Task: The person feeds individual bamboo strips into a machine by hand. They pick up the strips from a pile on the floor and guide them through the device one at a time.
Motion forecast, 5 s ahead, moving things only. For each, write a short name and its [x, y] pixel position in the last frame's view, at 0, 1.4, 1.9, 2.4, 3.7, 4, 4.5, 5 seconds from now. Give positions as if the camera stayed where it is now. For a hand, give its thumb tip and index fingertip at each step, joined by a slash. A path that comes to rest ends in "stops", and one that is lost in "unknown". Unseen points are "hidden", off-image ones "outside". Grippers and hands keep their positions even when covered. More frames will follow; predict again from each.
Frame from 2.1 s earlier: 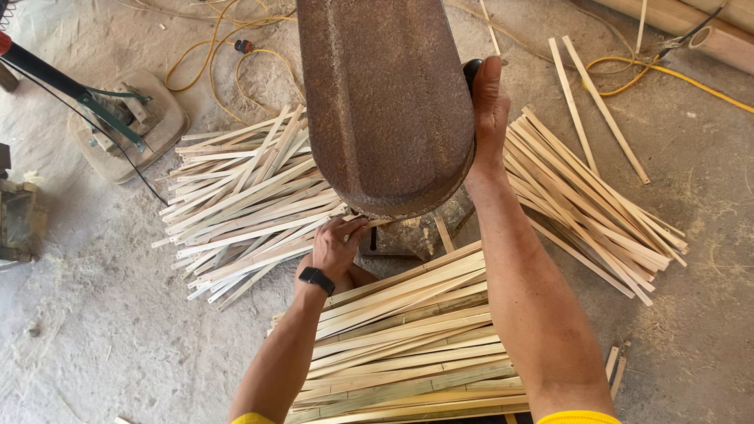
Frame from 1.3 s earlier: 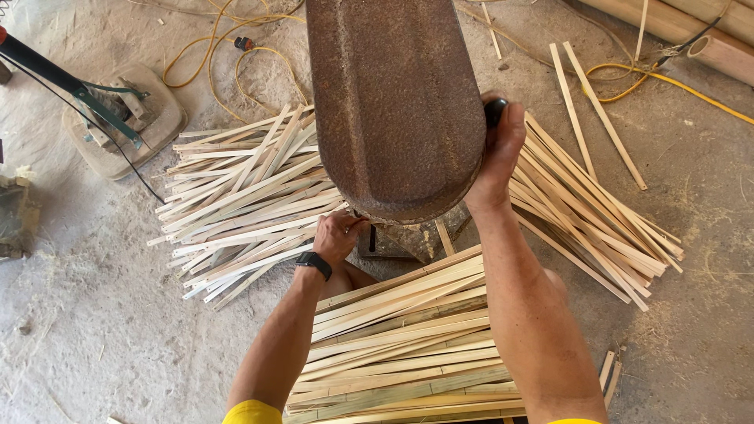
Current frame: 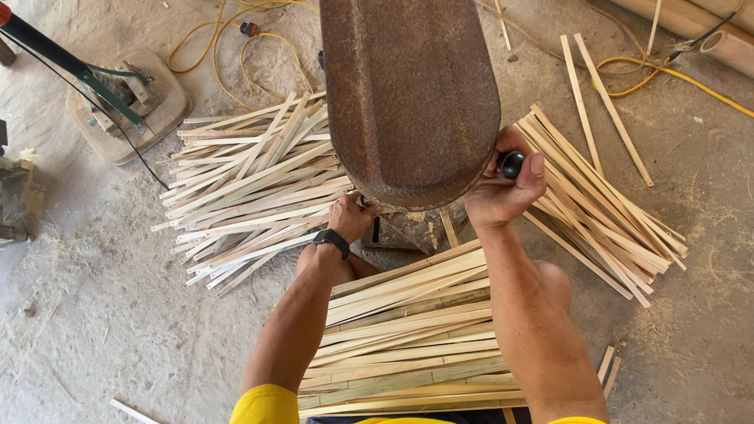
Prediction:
machine feed lever with black knob: [511, 165] [494, 51] [491, 51] [490, 55] [507, 135] [508, 146] [510, 156] [484, 47]
thin bamboo strip: [328, 219] [258, 202] stops
thin bamboo strip: hidden [385, 259] [325, 226] [318, 221] [320, 219] [321, 218] [320, 219] [297, 215]
left hand: [379, 206]/[368, 208] [415, 258]/[415, 245] [359, 221]/[356, 216] [364, 213]/[360, 211] [377, 209]/[370, 212] [377, 209]/[369, 214] [377, 209]/[369, 217] [352, 200]/[341, 195]
right hand: [537, 154]/[498, 159] [497, 48]/[456, 74] [509, 40]/[463, 76] [509, 51]/[467, 91] [534, 131]/[495, 133] [528, 142]/[492, 138] [534, 154]/[502, 134] [501, 43]/[455, 84]

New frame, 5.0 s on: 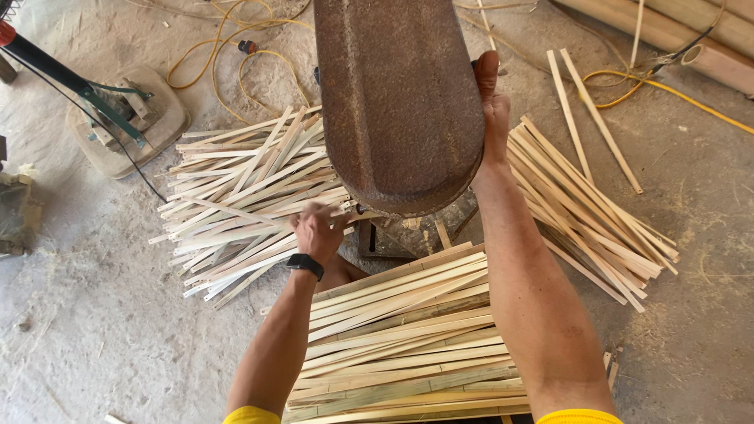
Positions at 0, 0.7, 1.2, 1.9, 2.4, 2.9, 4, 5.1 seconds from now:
machine feed lever with black knob: [475, 69] [481, 70] [481, 70] [506, 132] [505, 152] [502, 170] [484, 72] [499, 106]
thin bamboo strip: hidden [347, 263] [317, 238] [316, 236] [323, 234] [321, 234] [284, 213] [284, 213]
thin bamboo strip: hidden hidden hidden hidden hidden hidden [339, 251] [309, 235]
left hand: [349, 214]/[338, 208] [385, 248]/[390, 242] [358, 225]/[361, 223] [360, 226]/[361, 222] [377, 220]/[365, 224] [375, 219]/[362, 222] [362, 245]/[368, 239] [353, 227]/[352, 222]
right hand: [490, 66]/[448, 103] [494, 71]/[447, 95] [493, 70]/[448, 100] [523, 135]/[484, 140] [523, 155]/[487, 157] [523, 166]/[490, 149] [500, 73]/[450, 97] [520, 112]/[477, 136]

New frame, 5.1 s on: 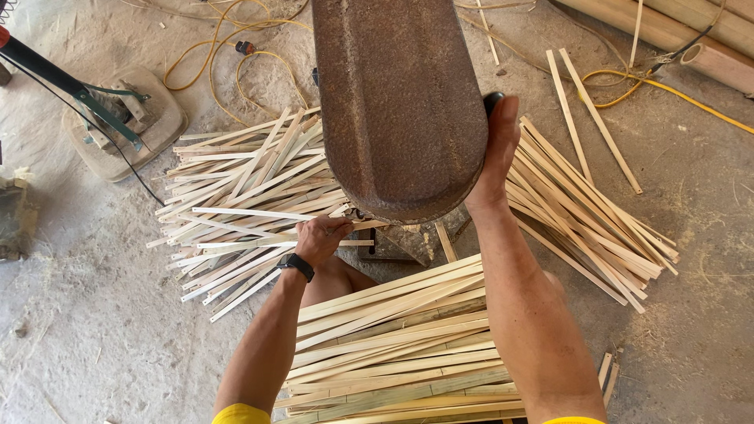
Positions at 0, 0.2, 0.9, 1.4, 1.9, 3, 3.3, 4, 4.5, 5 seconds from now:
machine feed lever with black knob: [492, 105] [501, 125] [496, 162] [467, 73] [464, 64] [467, 70] [468, 71] [488, 123] [491, 143] [493, 160]
thin bamboo strip: hidden hidden hidden hidden [373, 281] [320, 234] stops
left hand: [350, 227]/[350, 223] [356, 224]/[354, 220] [374, 219]/[359, 225] [373, 219]/[359, 224] [401, 261]/[402, 261] [354, 226]/[354, 218] [355, 225]/[355, 218] [360, 222]/[358, 218] [370, 219]/[362, 222] [370, 219]/[359, 224]
right hand: [513, 111]/[472, 135] [514, 131]/[479, 150] [509, 164]/[479, 159] [483, 70]/[446, 112] [477, 66]/[436, 101] [481, 70]/[438, 95] [484, 74]/[441, 106] [502, 131]/[467, 136] [505, 152]/[478, 137] [508, 168]/[481, 155]

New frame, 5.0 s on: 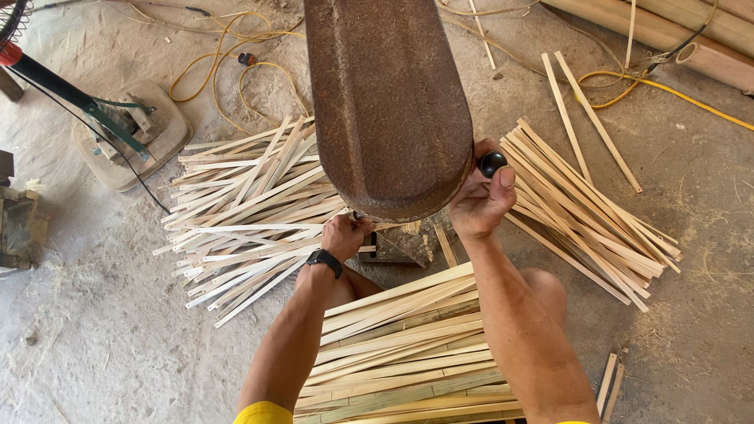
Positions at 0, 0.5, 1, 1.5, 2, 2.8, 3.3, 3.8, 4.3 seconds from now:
machine feed lever with black knob: [492, 164] [492, 152] [465, 80] [467, 78] [471, 79] [481, 101] [491, 138] [494, 175] [464, 74]
thin bamboo strip: [323, 237] [322, 238] [294, 242] hidden hidden hidden hidden hidden hidden
thin bamboo strip: hidden hidden hidden [374, 279] [329, 245] [319, 238] stops
left hand: [372, 223]/[362, 228] [371, 224]/[360, 231] [353, 230]/[348, 217] [408, 260]/[405, 259] [363, 243]/[360, 234] [365, 230]/[361, 226] [373, 226]/[367, 224] stops
right hand: [507, 171]/[480, 159] [490, 156]/[471, 140] [484, 72]/[452, 77] [484, 75]/[451, 82] [487, 77]/[454, 83] [501, 100]/[467, 97] [505, 141]/[479, 130] [507, 165]/[481, 167] [481, 61]/[448, 100]

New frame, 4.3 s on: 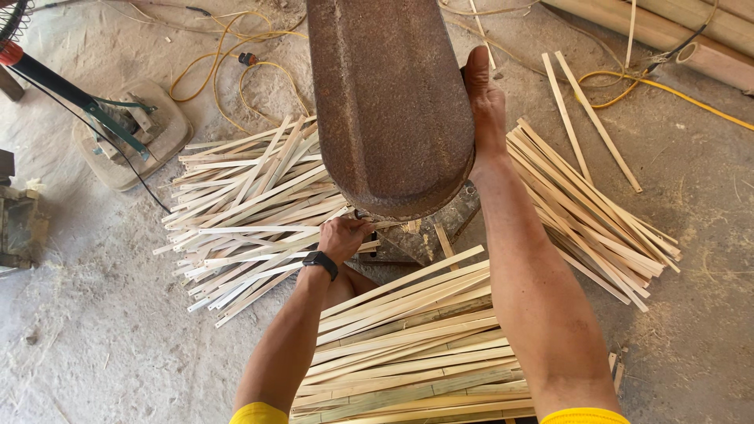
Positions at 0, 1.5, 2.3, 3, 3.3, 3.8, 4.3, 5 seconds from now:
machine feed lever with black knob: [465, 74] [471, 84] [490, 146] [484, 141] [468, 79] [470, 76] [470, 81] [475, 90]
thin bamboo strip: [323, 238] [281, 263] stops
thin bamboo strip: hidden [322, 238] [326, 236] [326, 237] [315, 235] [273, 260] stops
thin bamboo strip: hidden hidden hidden hidden hidden [383, 291] [335, 246] [320, 238]
left hand: [372, 224]/[365, 223] [363, 230]/[363, 223] [372, 226]/[362, 226] [372, 226]/[365, 226] [360, 221]/[355, 220] [426, 278]/[424, 278] [360, 244]/[359, 237] [362, 230]/[359, 226]
right hand: [482, 61]/[449, 100] [489, 81]/[457, 120] [507, 140]/[474, 150] [507, 135]/[473, 148] [483, 71]/[449, 115] [488, 73]/[448, 112] [486, 78]/[456, 118] [494, 90]/[463, 127]

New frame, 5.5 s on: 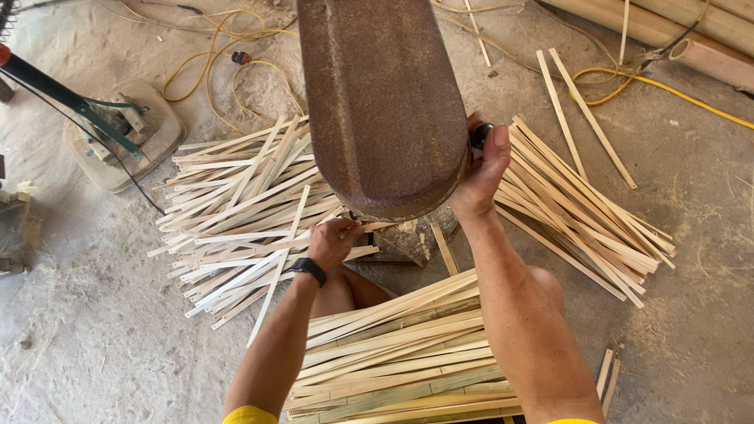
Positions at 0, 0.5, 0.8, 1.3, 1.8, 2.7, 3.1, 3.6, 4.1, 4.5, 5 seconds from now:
machine feed lever with black knob: [482, 135] [480, 150] [484, 155] [476, 174] [493, 170] [476, 83] [466, 78] [467, 81] [464, 83] [486, 119] [484, 150]
thin bamboo strip: hidden hidden hidden hidden hidden [385, 307] [368, 293] [316, 246] [313, 240] stops
left hand: [360, 228]/[356, 226] [372, 231]/[361, 233] [370, 232]/[360, 234] [368, 232]/[359, 235] [372, 228]/[360, 231] [424, 292]/[418, 284] [400, 269]/[401, 272] [355, 235]/[354, 231] [359, 229]/[357, 228] [361, 227]/[358, 226] [367, 227]/[356, 232]
right hand: [499, 132]/[466, 144] [496, 148]/[462, 175] [501, 159]/[462, 170] [489, 178]/[448, 179] [508, 175]/[468, 163] [486, 77]/[441, 93] [460, 80]/[437, 108] [472, 85]/[431, 92] [472, 85]/[431, 108] [505, 125]/[468, 149] [502, 149]/[454, 146]

